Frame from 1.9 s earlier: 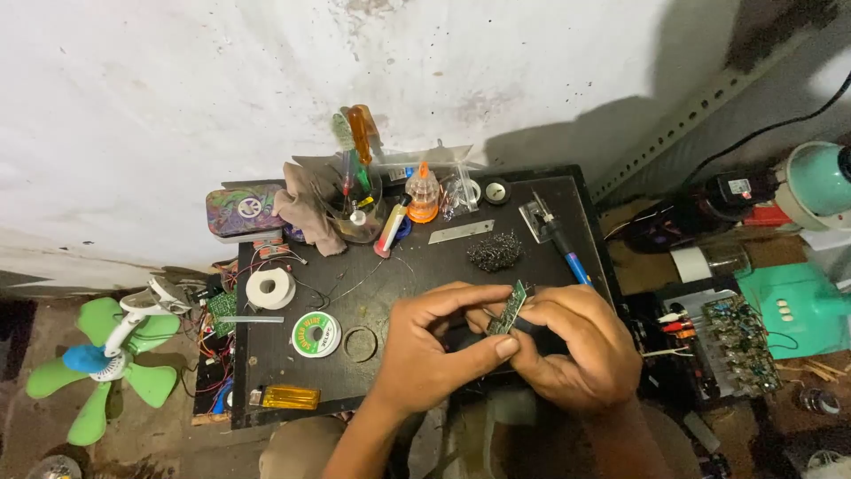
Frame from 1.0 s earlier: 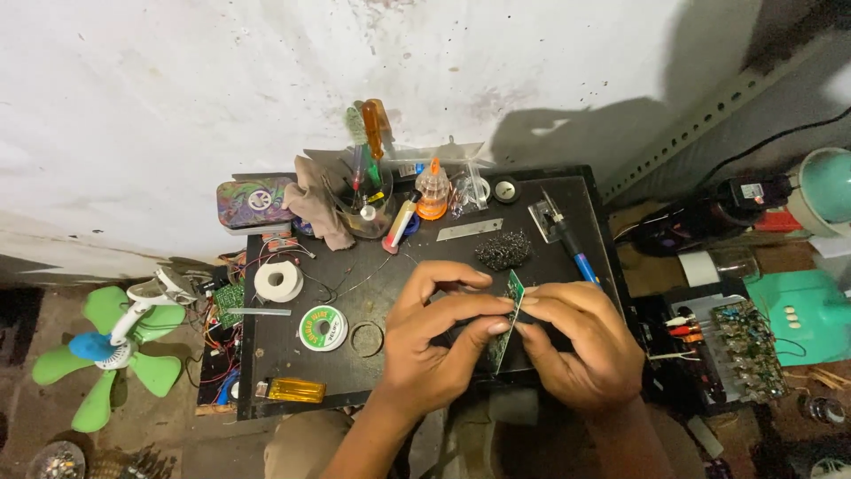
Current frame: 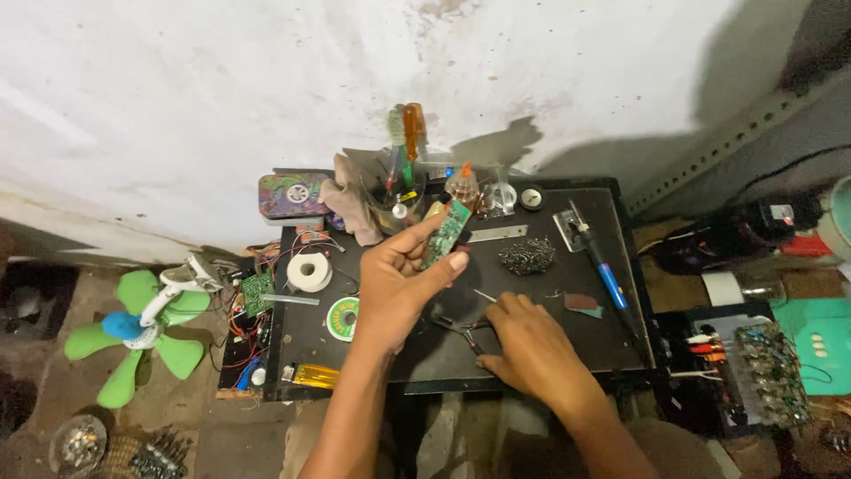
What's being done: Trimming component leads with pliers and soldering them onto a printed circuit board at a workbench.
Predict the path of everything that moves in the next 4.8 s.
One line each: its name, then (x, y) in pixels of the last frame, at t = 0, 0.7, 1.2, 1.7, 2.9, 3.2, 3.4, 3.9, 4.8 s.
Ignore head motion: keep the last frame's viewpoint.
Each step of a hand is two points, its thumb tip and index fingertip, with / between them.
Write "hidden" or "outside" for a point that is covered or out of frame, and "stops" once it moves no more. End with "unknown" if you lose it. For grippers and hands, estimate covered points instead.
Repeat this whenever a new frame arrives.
small green circuit board: (445, 236) (443, 243) (464, 253) (474, 259) stops
pliers with black and red handles: (468, 331) (510, 294) (521, 309) (521, 312) (523, 311) (522, 311) (522, 309) (542, 313) (528, 316)
left hand: (460, 260)/(445, 213) (460, 274)/(451, 218) (473, 267)/(463, 221) (481, 273)/(474, 227) (481, 276)/(472, 229) (480, 275)/(473, 228) (480, 274)/(475, 228) (484, 285)/(487, 247) (488, 278)/(480, 231)
right hand: (482, 365)/(492, 328) (529, 310)/(494, 290) (537, 315)/(501, 321) (534, 308)/(498, 319) (528, 307)/(510, 333) (528, 307)/(509, 331) (528, 304)/(504, 326) (557, 308)/(518, 319) (542, 312)/(510, 325)

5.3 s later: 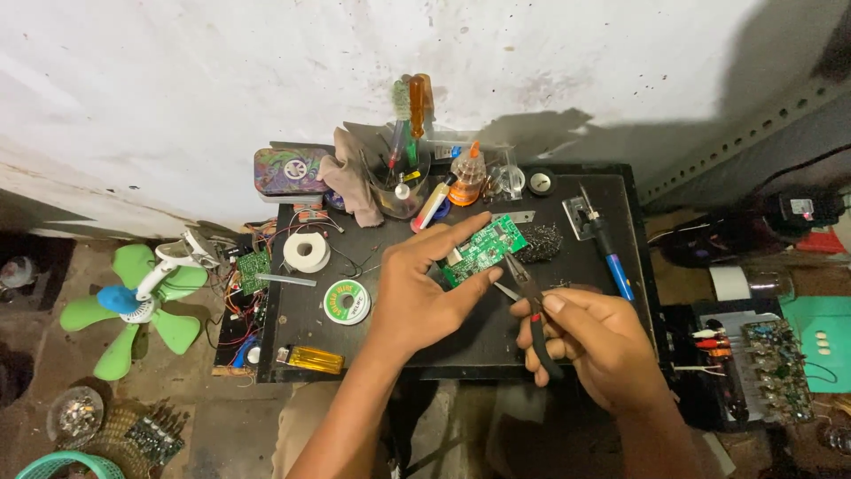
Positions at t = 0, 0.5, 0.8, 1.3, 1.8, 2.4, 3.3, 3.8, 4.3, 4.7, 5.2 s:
small green circuit board: (484, 249) (483, 250) (481, 250) (479, 248) (480, 248) (474, 244) (544, 286) (547, 292) (542, 287) (544, 284) (542, 279)
pliers with black and red handles: (536, 305) (536, 305) (535, 304) (529, 306) (531, 304) (531, 302) (596, 315) (598, 320) (598, 321) (612, 318) (614, 267)
left hand: (499, 269)/(491, 217) (496, 269)/(488, 217) (495, 269)/(487, 218) (494, 265)/(484, 213) (496, 266)/(484, 214) (488, 262)/(479, 209) (552, 320)/(549, 273) (555, 327)/(560, 281) (552, 317)/(555, 272) (536, 293)/(563, 277) (546, 320)/(550, 257)
right hand: (549, 302)/(515, 313) (544, 299)/(521, 325) (543, 299)/(520, 324) (539, 300)/(508, 315) (540, 299)/(514, 321) (543, 297)/(511, 312) (556, 291)/(572, 284) (561, 300)/(577, 290) (552, 297)/(571, 289) (554, 301)/(577, 282) (570, 275)/(580, 253)

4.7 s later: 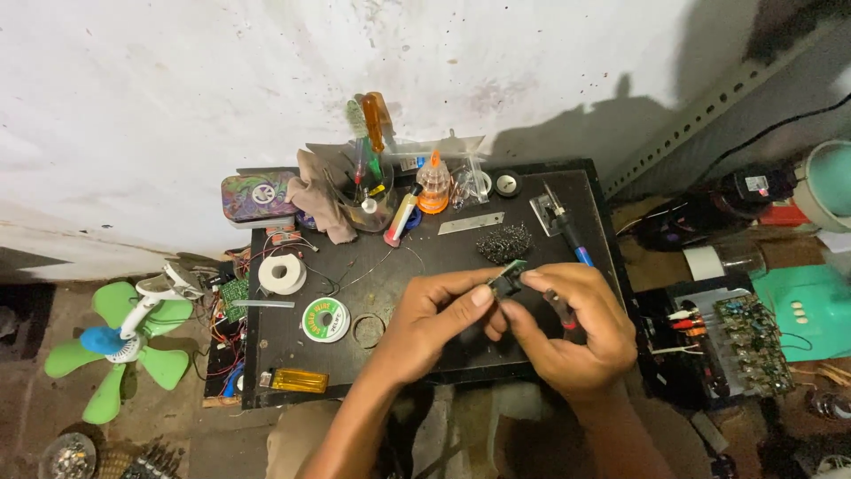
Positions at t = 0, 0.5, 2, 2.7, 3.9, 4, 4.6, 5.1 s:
small green circuit board: (497, 283) (498, 278) (496, 295) (502, 294) (503, 303) (503, 303) (492, 333) (489, 346)
pliers with black and red handles: (562, 310) (567, 261) (563, 260) (567, 264) (565, 270) (572, 273) (597, 337) (588, 362)
left hand: (488, 293)/(517, 274) (499, 318)/(502, 257) (485, 293)/(503, 270) (513, 308)/(490, 259) (505, 313)/(496, 272) (513, 325)/(486, 265) (487, 329)/(493, 321) (486, 345)/(494, 334)
right hand: (508, 299)/(527, 279) (527, 272)/(535, 250) (537, 289)/(528, 261) (527, 297)/(527, 268) (521, 303)/(526, 268) (525, 301)/(535, 275) (538, 336)/(550, 313) (543, 349)/(552, 332)

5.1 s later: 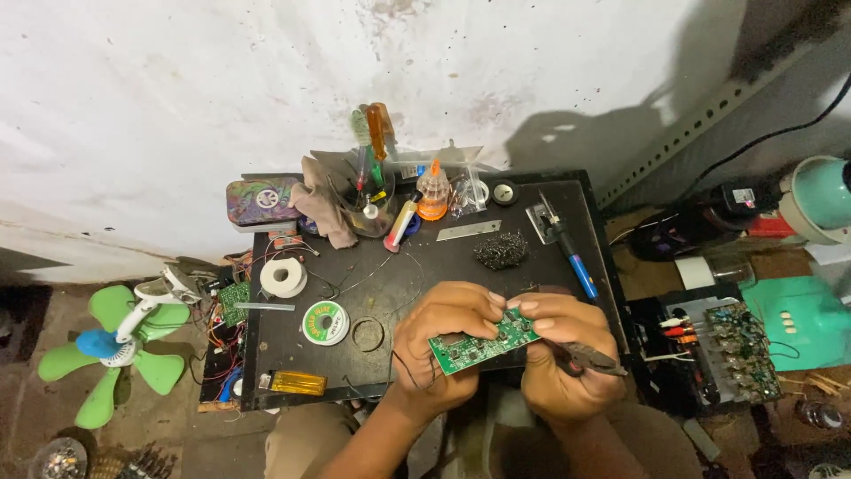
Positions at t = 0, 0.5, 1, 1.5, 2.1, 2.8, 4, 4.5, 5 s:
small green circuit board: (485, 341) (486, 320) (478, 301) (478, 302) (479, 296) (377, 217) (404, 236) (423, 241) (442, 226)
pliers with black and red handles: (578, 357) (577, 341) (554, 355) (548, 364) (527, 396) hidden (463, 307) stops
blue soldering iron: (565, 245) (565, 245) (565, 245) (565, 245) (565, 245) (565, 245) (574, 243) (633, 232) (621, 218)
left hand: (483, 338)/(490, 329) (498, 317)/(493, 301) (497, 329)/(473, 235) (493, 330)/(475, 236) (483, 330)/(481, 232) (381, 240)/(356, 179) (403, 262)/(386, 188) (402, 239)/(426, 212) (434, 217)/(414, 236)
right hand: (537, 344)/(545, 329) (534, 333)/(546, 315) (515, 325)/(535, 318) (508, 329)/(530, 324) (502, 336)/(512, 341) (482, 293)/(484, 279) (602, 254)/(579, 254) (665, 220)/(623, 217) (644, 205)/(609, 210)

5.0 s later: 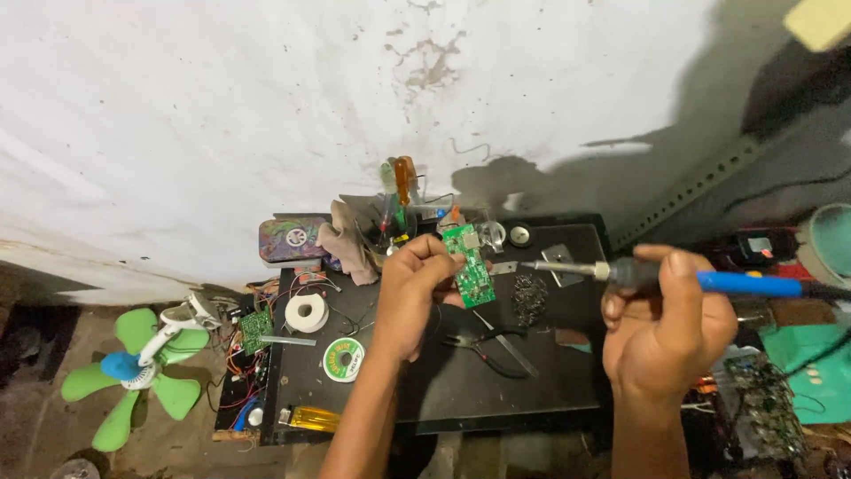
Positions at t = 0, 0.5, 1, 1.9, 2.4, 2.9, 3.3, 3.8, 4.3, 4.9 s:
blue soldering iron: (654, 277) (595, 285) (599, 285) (606, 298) (588, 296) stops
left hand: (461, 257)/(441, 276) (451, 252)/(451, 256) (444, 250)/(440, 251) (444, 260)/(477, 227) stops
right hand: (676, 260)/(639, 260) (621, 289)/(610, 289) (626, 283)/(610, 284) (636, 295)/(619, 300) (611, 298)/(599, 301) stops

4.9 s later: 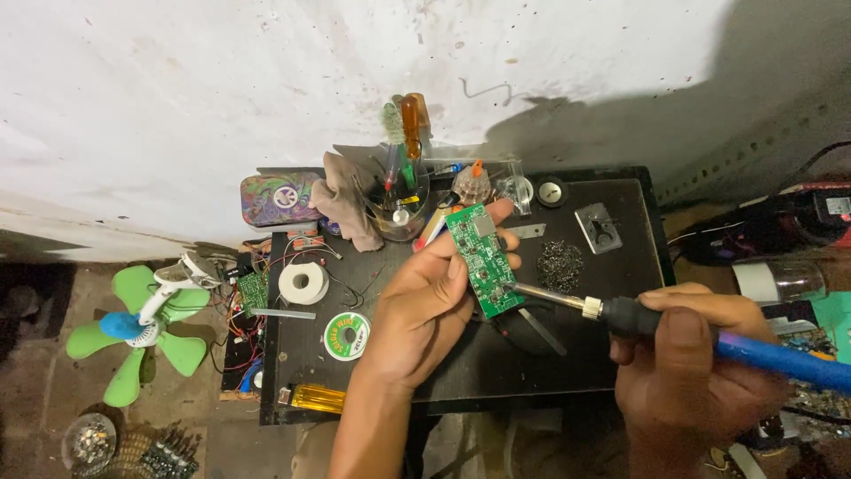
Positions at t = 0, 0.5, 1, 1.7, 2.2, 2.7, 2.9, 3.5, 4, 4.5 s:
small green circuit board: (485, 259) (484, 260) (479, 250) (481, 252) (482, 251) (482, 247) (485, 249) (473, 265) (453, 255) (447, 259)
blue soldering iron: (657, 323) (655, 322) (641, 343) (641, 344) (643, 344) (691, 294) (679, 280) (596, 332) (601, 321) (573, 354)
left hand: (467, 262)/(504, 210) (465, 262)/(504, 212) (465, 262)/(485, 199) (470, 265)/(485, 203) (470, 267)/(483, 205) (474, 262)/(465, 185) (475, 269)/(462, 207) (465, 271)/(451, 235) (445, 261)/(427, 233) (443, 263)/(420, 248)
right hand: (677, 308)/(654, 314) (673, 310)/(657, 313) (653, 328)/(643, 323) (650, 334)/(646, 315) (653, 331)/(642, 319) (719, 287)/(681, 251) (642, 263)/(657, 241) (580, 315)/(578, 287) (582, 314)/(594, 282) (555, 343)/(565, 324)

